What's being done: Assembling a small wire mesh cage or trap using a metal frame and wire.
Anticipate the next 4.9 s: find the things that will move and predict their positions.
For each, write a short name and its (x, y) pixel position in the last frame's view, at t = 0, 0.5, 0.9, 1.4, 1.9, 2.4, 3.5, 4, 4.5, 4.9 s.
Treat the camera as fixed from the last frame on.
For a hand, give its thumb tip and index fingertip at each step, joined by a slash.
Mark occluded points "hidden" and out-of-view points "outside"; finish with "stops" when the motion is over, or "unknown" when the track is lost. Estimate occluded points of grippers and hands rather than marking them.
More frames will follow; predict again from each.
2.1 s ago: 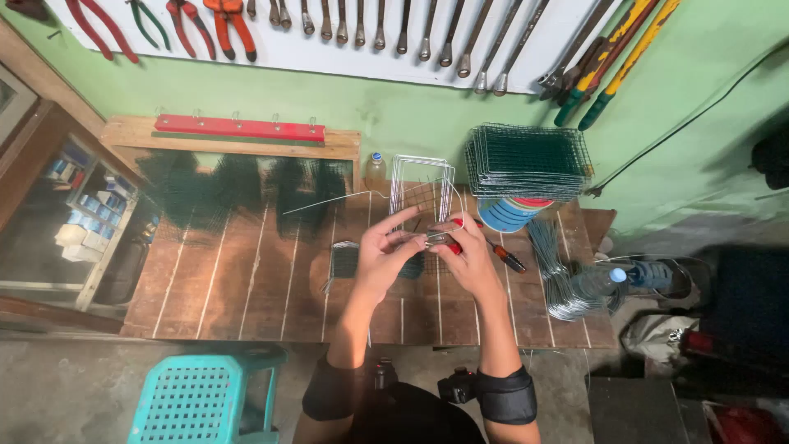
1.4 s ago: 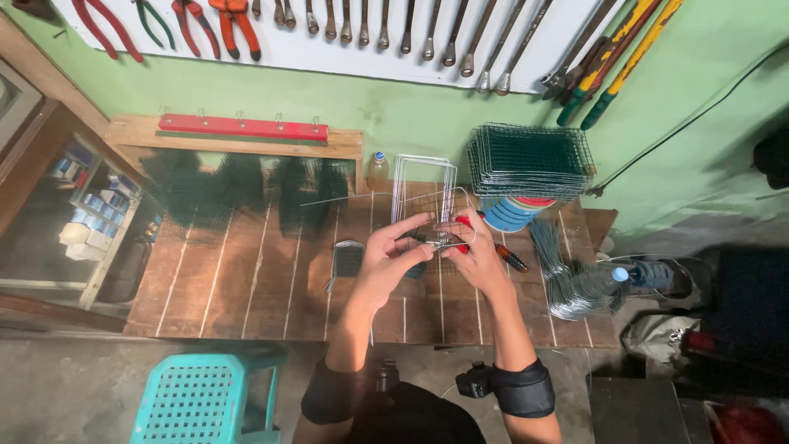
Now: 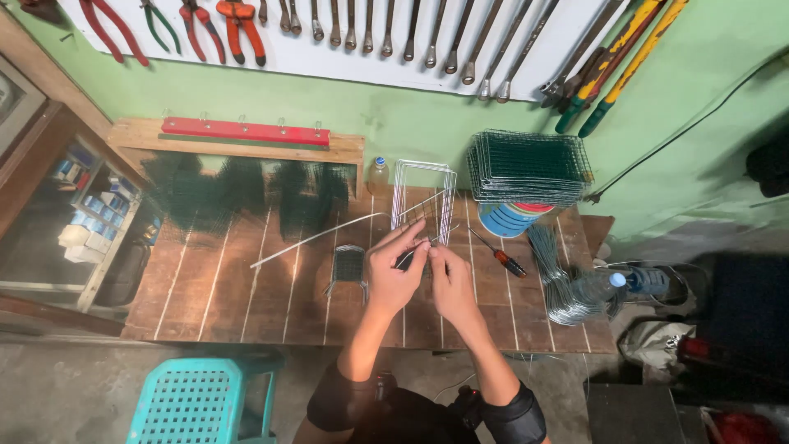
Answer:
bent wire frame with small mesh panel: (422, 222) (426, 219) (430, 217) (437, 219) (441, 227) (440, 234) (439, 229) (426, 214) (429, 195) (418, 203)
red-handled pliers: (444, 253) (450, 249) (456, 252) (460, 252) (464, 248) (462, 251) (454, 258) (465, 263) (474, 228) (455, 241)
left hand: (424, 245)/(421, 219) (421, 246)/(413, 213) (427, 250)/(418, 213) (430, 248)/(422, 212) (437, 258)/(438, 222) (434, 263)/(442, 233) (431, 252)/(432, 223) (422, 251)/(417, 205) (407, 228)/(402, 195) (390, 235)/(393, 210)
right hand: (433, 248)/(427, 257) (434, 256)/(442, 241) (441, 261)/(451, 243) (445, 259)/(453, 244) (449, 267)/(455, 239) (447, 275)/(454, 250) (436, 261)/(452, 261) (442, 259)/(454, 255) (454, 214)/(452, 222) (438, 226)/(438, 237)

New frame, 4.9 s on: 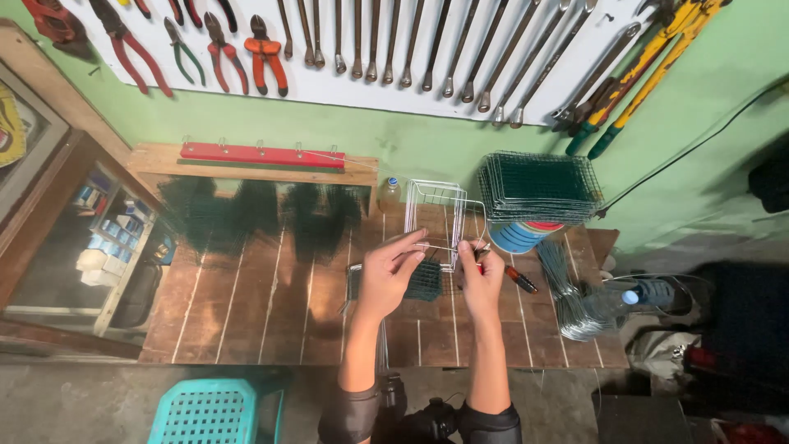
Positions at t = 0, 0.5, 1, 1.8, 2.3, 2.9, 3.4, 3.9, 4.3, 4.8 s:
bent wire frame with small mesh panel: (444, 224) (435, 230) (443, 211) (424, 221) (426, 228) (420, 224) (412, 227) (414, 229) (422, 233) (425, 228)
red-handled pliers: (480, 259) (463, 268) (475, 248) (448, 262) (452, 266) (445, 267) (441, 270) (448, 268) (451, 265) (450, 273)
left hand: (420, 255)/(422, 231) (409, 251)/(408, 237) (422, 237)/(419, 217) (402, 239)/(402, 226) (415, 261)/(411, 225) (411, 250)/(406, 227) (403, 247)/(402, 225) (403, 248)/(400, 228) (409, 251)/(406, 231) (421, 251)/(414, 231)
right hand: (462, 245)/(463, 255) (446, 252)/(443, 260) (459, 231)/(458, 242) (431, 243)/(429, 251) (435, 245)/(434, 256) (427, 248)/(423, 257) (419, 256)/(415, 258) (419, 261)/(435, 235) (423, 264)/(430, 246) (434, 257)/(437, 258)

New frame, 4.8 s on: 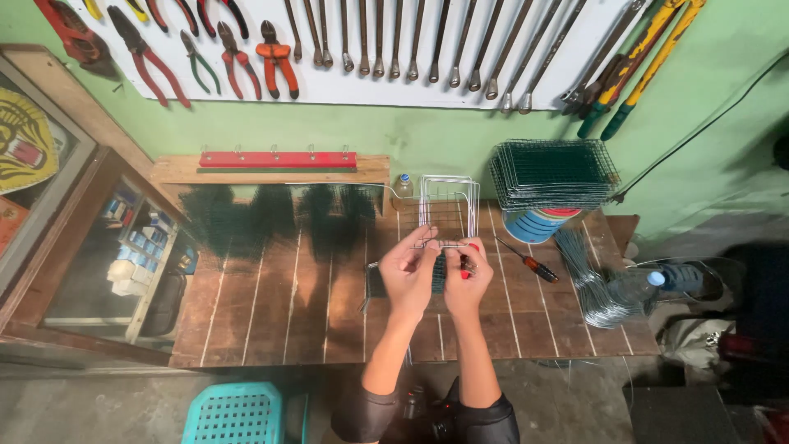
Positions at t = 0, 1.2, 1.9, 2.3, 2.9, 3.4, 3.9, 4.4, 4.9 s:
bent wire frame with small mesh panel: (438, 222) (433, 222) (426, 253) (415, 250) (434, 217) (435, 219) (429, 215) stops
left hand: (434, 244)/(426, 226) (435, 248)/(429, 230) (408, 258)/(399, 209) (398, 241)/(390, 213) (416, 250)/(416, 227) (416, 244)/(410, 226) (411, 238)/(407, 224) (410, 240)/(405, 226) (416, 246)/(411, 223)
right hand: (448, 250)/(451, 251) (449, 242)/(449, 248) (470, 236)/(460, 232) (452, 248)/(452, 258) (472, 238)/(461, 249) (468, 246)/(463, 258) (461, 241)/(455, 253) (458, 242)/(455, 252) (461, 239)/(452, 248)

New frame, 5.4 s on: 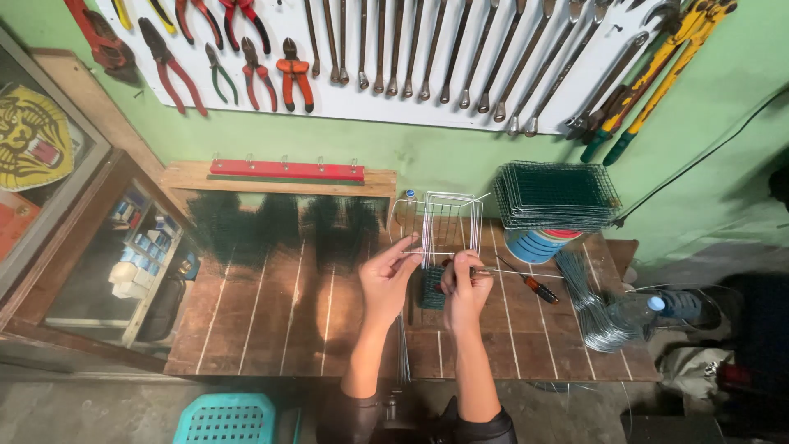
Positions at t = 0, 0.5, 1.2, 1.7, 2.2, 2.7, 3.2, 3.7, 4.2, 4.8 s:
bent wire frame with small mesh panel: (428, 228) (427, 230) (420, 229) (415, 230) (417, 229) (407, 230) (406, 233) (407, 232) (406, 232) (421, 235)
left hand: (417, 258)/(412, 236) (417, 252)/(410, 237) (428, 262)/(422, 232) (425, 253)/(417, 234) (435, 264)/(425, 231) (427, 258)/(417, 236) (429, 258)/(419, 238) (430, 257)/(417, 235) (429, 260)/(416, 235) (401, 246)/(405, 228)
right hand: (461, 254)/(453, 264) (456, 254)/(450, 265) (456, 253)/(450, 262) (449, 257)/(443, 269) (455, 253)/(450, 264) (445, 257)/(439, 271) (443, 257)/(438, 271) (445, 257)/(439, 272) (443, 258)/(437, 275) (455, 260)/(455, 253)

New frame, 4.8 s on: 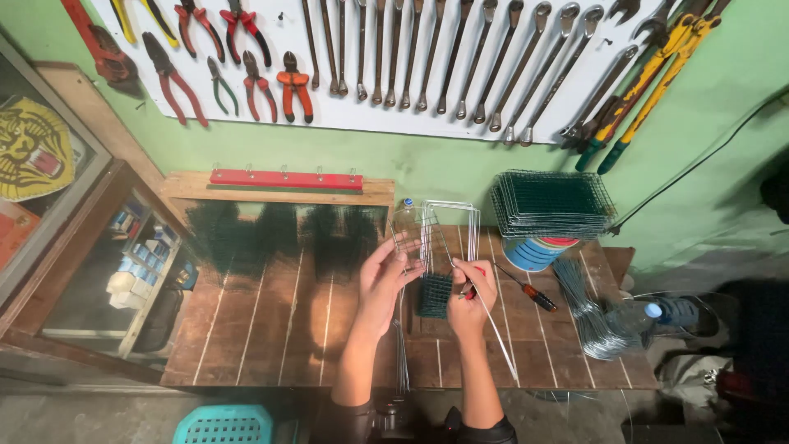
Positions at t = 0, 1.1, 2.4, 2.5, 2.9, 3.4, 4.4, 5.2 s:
bent wire frame with small mesh panel: (422, 243) (370, 275) (370, 292) (370, 289) (371, 285) (371, 289) hidden (427, 314)
red-handled pliers: (467, 290) (407, 307) (392, 338) (392, 337) (390, 337) (398, 348) (548, 334) (593, 365)
left hand: (402, 254)/(406, 235) (369, 298)/(364, 277) (372, 327)/(370, 313) (372, 322)/(367, 308) (371, 324)/(369, 304) (373, 331)/(361, 309) (430, 347)/(411, 322) (541, 365)/(539, 347)
right hand: (455, 268)/(455, 260) (394, 308)/(402, 317) (388, 341)/(398, 324) (388, 341)/(396, 323) (386, 339)/(397, 317) (391, 349)/(399, 326) (536, 353)/(515, 329) (590, 371)/(578, 353)

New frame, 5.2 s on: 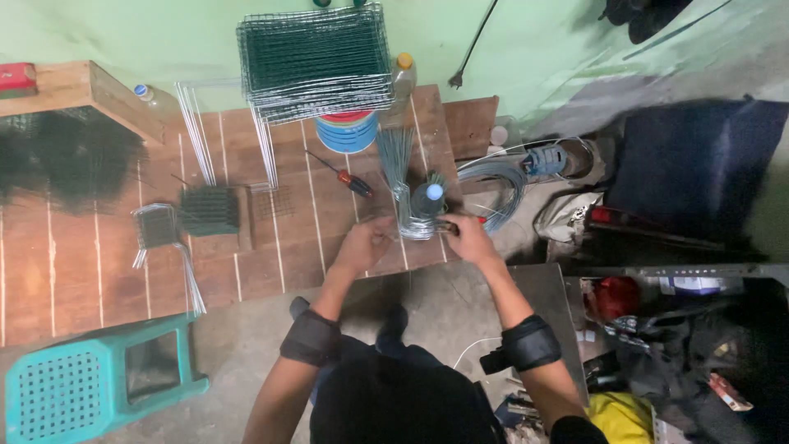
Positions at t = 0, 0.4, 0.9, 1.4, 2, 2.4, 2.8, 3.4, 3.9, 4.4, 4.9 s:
red-handled pliers: (451, 227) (458, 243) (466, 246) (466, 228) (470, 219) (478, 215) (479, 215) (416, 220) (308, 191) (272, 163) (234, 149)
bare bent wire frame: hidden hidden hidden hidden (442, 213) (445, 211) (449, 216) (287, 182) (128, 165) (9, 180) outside
left hand: (390, 239)/(391, 219) (418, 222)/(420, 216) (423, 223)/(426, 216) (430, 220)/(430, 217) (427, 203)/(427, 200) (422, 211)/(423, 196) (438, 216)/(438, 197) (271, 207)/(258, 172) (119, 201)/(97, 164) (3, 212)/outside outside
right hand: (447, 233)/(438, 216) (449, 250)/(442, 231) (451, 253)/(454, 231) (454, 223)/(454, 221) (458, 208)/(455, 208) (467, 204)/(465, 212) (471, 204)/(457, 210) (397, 226)/(389, 220) (293, 215)/(294, 171) (256, 190)/(263, 135) (229, 171)/(218, 123)

